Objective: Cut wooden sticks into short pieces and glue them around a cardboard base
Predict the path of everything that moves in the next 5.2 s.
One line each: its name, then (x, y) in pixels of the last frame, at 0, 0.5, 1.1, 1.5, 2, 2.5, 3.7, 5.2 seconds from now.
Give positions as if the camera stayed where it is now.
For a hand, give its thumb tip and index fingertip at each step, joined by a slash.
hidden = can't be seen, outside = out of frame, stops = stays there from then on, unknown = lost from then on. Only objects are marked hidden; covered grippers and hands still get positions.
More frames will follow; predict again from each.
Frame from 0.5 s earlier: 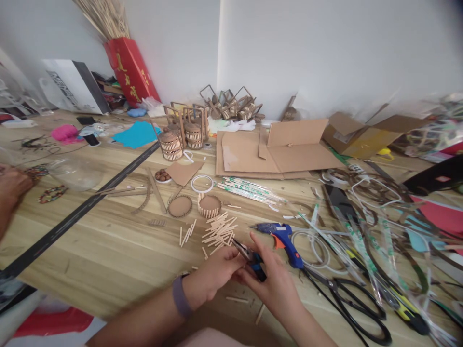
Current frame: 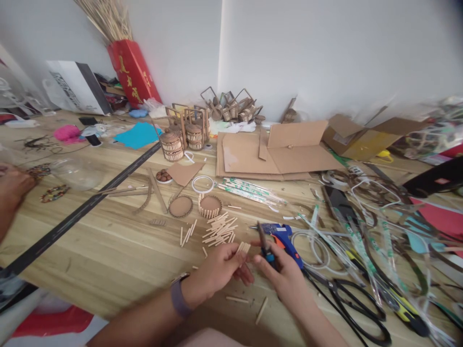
blue-handled pliers: (267, 252) (275, 247) (275, 247) (275, 246) (276, 217) hidden (279, 204) (285, 246)
bunch of short wooden sticks: (243, 251) (232, 233) (234, 243) (234, 243) (234, 243) (234, 243) hidden hidden
short wooden stick: (261, 310) (261, 310) (258, 318) (256, 323) (268, 309) hidden hidden hidden
short wooden stick: (237, 300) (237, 300) (253, 306) (262, 310) hidden hidden hidden hidden
chopstick pair in green-printed wrapper: hidden hidden hidden hidden hidden hidden (257, 187) (232, 212)
chopstick pair in green-printed wrapper: hidden hidden hidden hidden hidden hidden (252, 199) (267, 209)
chopstick pair in green-printed wrapper: hidden hidden hidden hidden hidden hidden (259, 209) (274, 264)
left hand: (252, 249)/(249, 265) (234, 233)/(236, 244) unknown
right hand: (252, 256)/(252, 242) (260, 249)/(259, 240) (263, 248)/(260, 249) (263, 247)/(260, 249) (267, 220)/(265, 220) unknown

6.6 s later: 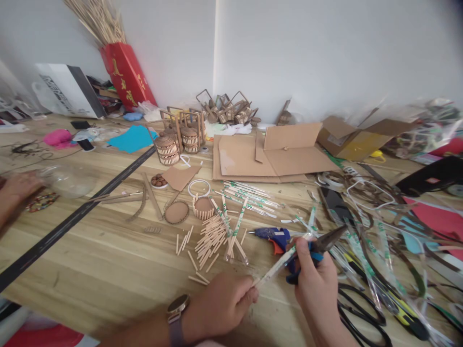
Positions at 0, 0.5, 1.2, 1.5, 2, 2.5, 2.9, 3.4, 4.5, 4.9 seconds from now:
blue-handled pliers: (313, 253) (275, 258) (281, 300) (350, 295) (279, 281) (258, 275) (279, 254) (266, 257) (250, 286) (243, 278)
chopstick pair in green-printed wrapper: (285, 257) (261, 265) hidden hidden hidden hidden hidden hidden hidden hidden
long wooden stick: hidden hidden (235, 254) (250, 272) (255, 291) (251, 284) (271, 240) (252, 228) (229, 221) (223, 216)
long wooden stick: hidden hidden (234, 256) (251, 278) (254, 296) (249, 291) (255, 302) (256, 306) hidden hidden
left hand: (257, 292)/(246, 308) (256, 276)/(246, 304) (216, 225)/(222, 236) (215, 223)/(219, 233) (230, 233)/(233, 245) (222, 232)/(226, 236) (247, 258)/(252, 274) (255, 266)/(256, 280) (241, 250)/(241, 261) (237, 243)/(235, 252)
right hand: (296, 238)/(292, 247) (257, 250)/(258, 262) (273, 303)/(274, 313) (342, 294)/(337, 294) (273, 281)/(272, 282) (250, 274)/(248, 278) (261, 247)/(262, 251) (248, 255)/(249, 247) (247, 272)/(239, 278) (244, 290)/(231, 269)

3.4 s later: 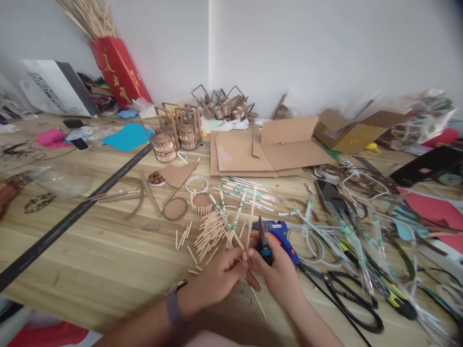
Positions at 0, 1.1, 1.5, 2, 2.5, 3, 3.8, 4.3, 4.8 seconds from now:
blue-handled pliers: (264, 249) (248, 277) (241, 269) (265, 270) (265, 277) (262, 278) (262, 279) (262, 277) (260, 275)
long wooden stick: (250, 222) (227, 215) (221, 211) (244, 221) (261, 240) (263, 243) (264, 244) (270, 240) (270, 241)
left hand: (253, 257)/(254, 271) (239, 243)/(240, 253) (235, 236)/(233, 245) (247, 253)/(248, 266) (255, 274)/(263, 289) (256, 276)/(261, 295) (257, 276)/(263, 300) (253, 268)/(252, 283) (252, 262)/(250, 282)
right hand: (247, 247)/(247, 240) (246, 263)/(238, 270) (242, 280)/(230, 261) (261, 285)/(255, 282) (263, 296)/(253, 286) (261, 297)/(251, 287) (263, 303)/(261, 300) (260, 296)/(257, 293) (259, 295)/(253, 289)

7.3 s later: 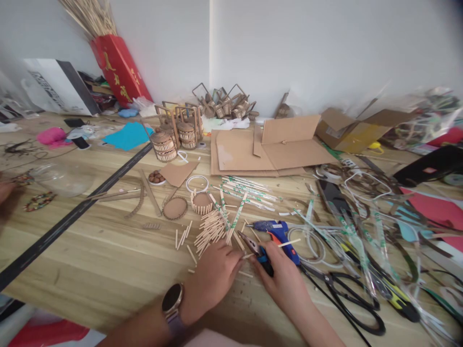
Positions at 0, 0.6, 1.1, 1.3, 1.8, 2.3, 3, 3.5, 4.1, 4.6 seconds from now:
blue-handled pliers: (261, 256) (256, 258) (251, 260) (263, 258) (258, 265) (258, 265) (257, 263) (275, 279) (263, 276) (262, 276)
long wooden stick: (272, 249) (274, 252) (277, 254) (275, 247) (267, 254) (249, 233) (240, 229) (249, 243) (260, 249) (261, 248)
left hand: (239, 259)/(243, 261) (238, 262)/(237, 270) (237, 261)/(238, 273) (240, 256)/(238, 269) (247, 254)/(246, 271) (249, 259)/(247, 276) (251, 252)/(250, 261) (253, 263)/(250, 272) (259, 276)/(255, 290) (258, 276)/(253, 291)
right hand: (255, 255)/(253, 252) (252, 259)/(253, 260) (251, 260)/(252, 262) (255, 256)/(254, 257) (255, 272)/(245, 258) (252, 267)/(244, 247) (247, 268)/(245, 252) (272, 294)/(268, 294) (262, 293)/(258, 293) (264, 295)/(255, 294)

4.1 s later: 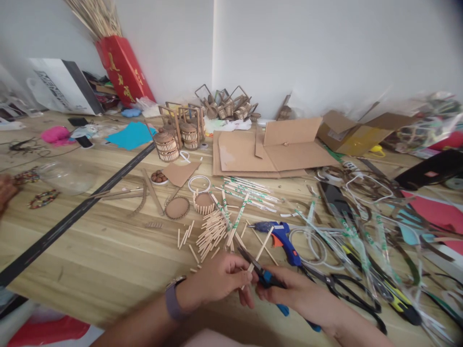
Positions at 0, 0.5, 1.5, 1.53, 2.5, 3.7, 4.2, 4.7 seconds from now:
blue-handled pliers: (265, 277) (263, 277) (262, 274) (262, 274) (260, 254) (256, 256) (267, 255) (256, 267)
left hand: (261, 276)/(257, 290) (260, 276)/(255, 291) (251, 267)/(246, 286) (251, 267)/(246, 286) (237, 260)/(241, 264) (232, 259)/(236, 267) (239, 248)/(239, 263) (247, 267)/(250, 284)
right hand: (264, 293)/(260, 294) (265, 295)/(256, 294) (262, 287)/(255, 286) (262, 287)/(255, 287) (254, 253)/(256, 255) (252, 255)/(254, 258) (258, 252)/(255, 254) (255, 274)/(240, 250)

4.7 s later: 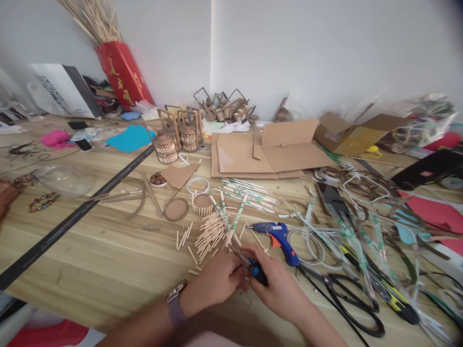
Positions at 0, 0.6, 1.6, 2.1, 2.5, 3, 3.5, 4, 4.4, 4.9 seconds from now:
blue-handled pliers: (254, 268) (248, 260) (268, 277) (266, 276) (265, 276) (263, 275) (261, 274) (261, 272) (273, 257) (260, 254)
long wooden stick: hidden hidden (255, 252) (258, 253) (261, 255) (261, 255) (260, 254) (259, 251) (246, 234) (246, 255)
left hand: (246, 268)/(249, 285) (251, 249)/(253, 259) (256, 266)/(254, 281) (256, 271)/(252, 285) (258, 272)/(254, 287) (252, 271)/(250, 285) (249, 263)/(243, 285) (250, 262)/(240, 282) (240, 244)/(240, 260) (235, 259)/(238, 264)
right hand: (253, 275)/(239, 251) (242, 268)/(241, 242) (267, 294)/(260, 291) unknown

